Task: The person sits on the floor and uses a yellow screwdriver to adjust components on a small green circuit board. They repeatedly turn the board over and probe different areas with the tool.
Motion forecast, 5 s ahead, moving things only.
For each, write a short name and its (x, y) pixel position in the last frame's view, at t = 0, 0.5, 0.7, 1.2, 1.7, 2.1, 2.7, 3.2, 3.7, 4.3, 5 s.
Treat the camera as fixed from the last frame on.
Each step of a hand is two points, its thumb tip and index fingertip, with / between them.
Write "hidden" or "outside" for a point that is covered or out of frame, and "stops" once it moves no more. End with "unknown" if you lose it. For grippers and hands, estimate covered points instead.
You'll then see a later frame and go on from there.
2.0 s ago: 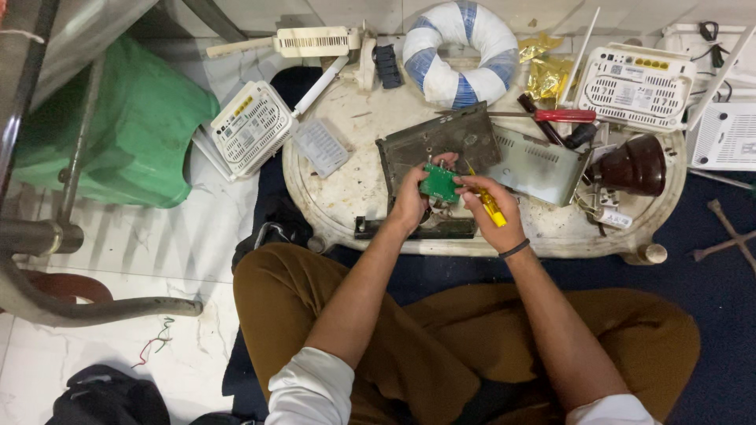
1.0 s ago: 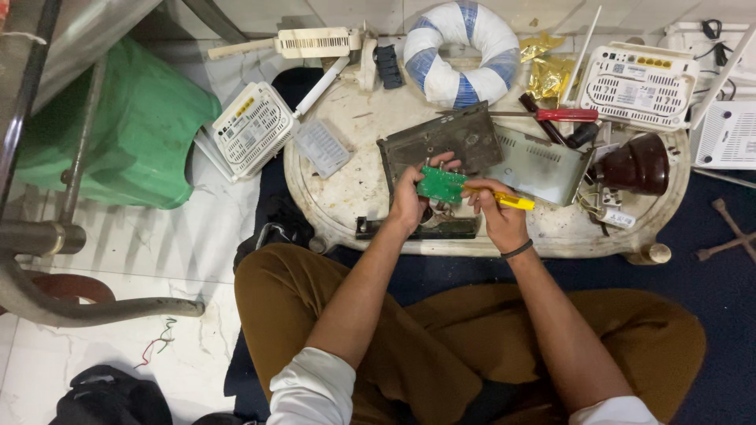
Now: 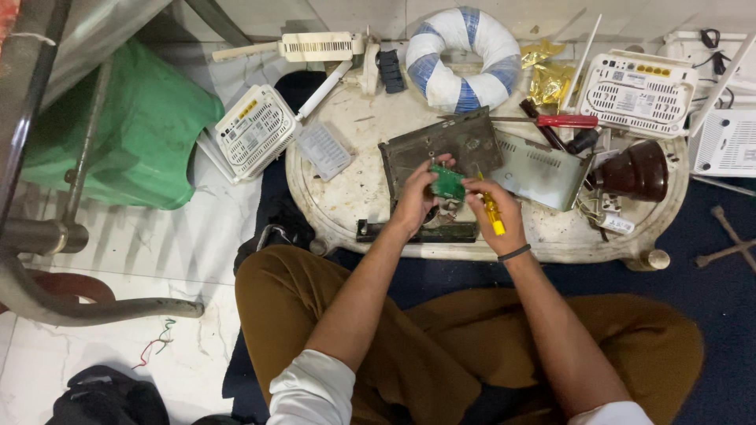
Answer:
small green circuit board: (448, 182) (465, 185) (465, 186) (469, 185) (460, 176) (459, 179) stops
yellow screwdriver: (490, 209) (495, 200) (490, 201) (505, 198) (515, 200) (499, 206) (493, 206) (482, 212) (504, 191) (502, 176) (501, 178)
left hand: (433, 175)/(448, 157) (455, 194)/(462, 168) (455, 194)/(462, 168) (448, 186)/(454, 167) (441, 177)/(440, 165) (444, 185)/(442, 168) stops
right hand: (467, 199)/(467, 187) (464, 205)/(478, 169) (460, 209)/(473, 171) (487, 199)/(491, 171) (503, 181)/(502, 161) (478, 193)/(483, 174) (470, 195)/(468, 185) (466, 202)/(465, 187) (475, 185)/(474, 180) (472, 179)/(475, 177) (471, 180)/(473, 177)

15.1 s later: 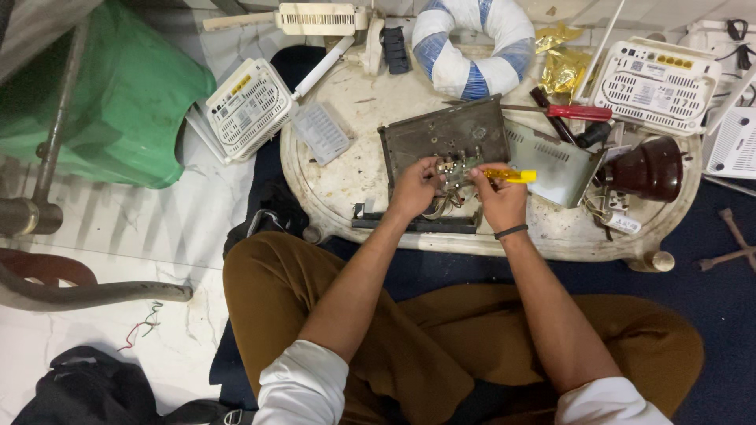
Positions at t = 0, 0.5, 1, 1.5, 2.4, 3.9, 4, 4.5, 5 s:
yellow screwdriver: (506, 175) (506, 175) (506, 176) (506, 175) (492, 184) stops
right hand: (473, 173)/(476, 171) (474, 173)/(476, 172) (474, 174)/(476, 172) (475, 173)/(477, 171) (461, 181)/(466, 177) stops

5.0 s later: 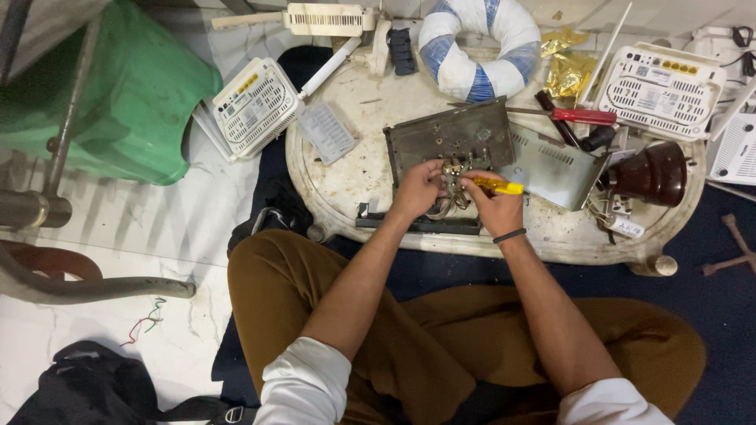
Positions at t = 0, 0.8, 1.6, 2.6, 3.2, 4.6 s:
yellow screwdriver: (496, 184) (494, 184) (473, 201) (492, 184) stops

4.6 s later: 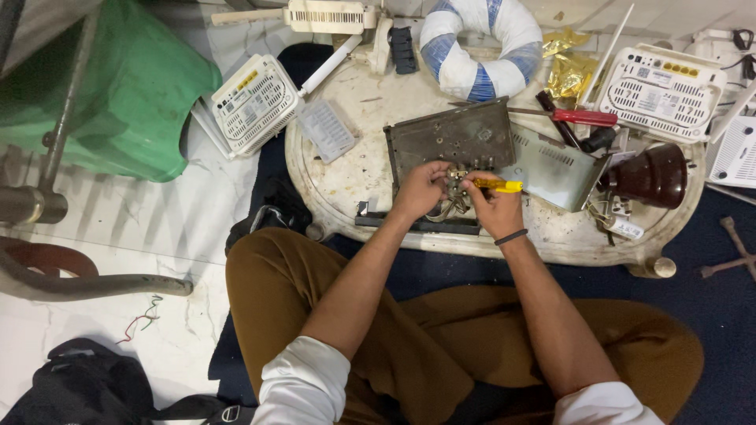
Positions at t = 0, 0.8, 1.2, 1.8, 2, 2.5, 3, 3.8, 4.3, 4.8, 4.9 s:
yellow screwdriver: (495, 184) (501, 179) (499, 183) (499, 184) (499, 184) (496, 188) (496, 191) (501, 190) (511, 184) (504, 184) (504, 183)

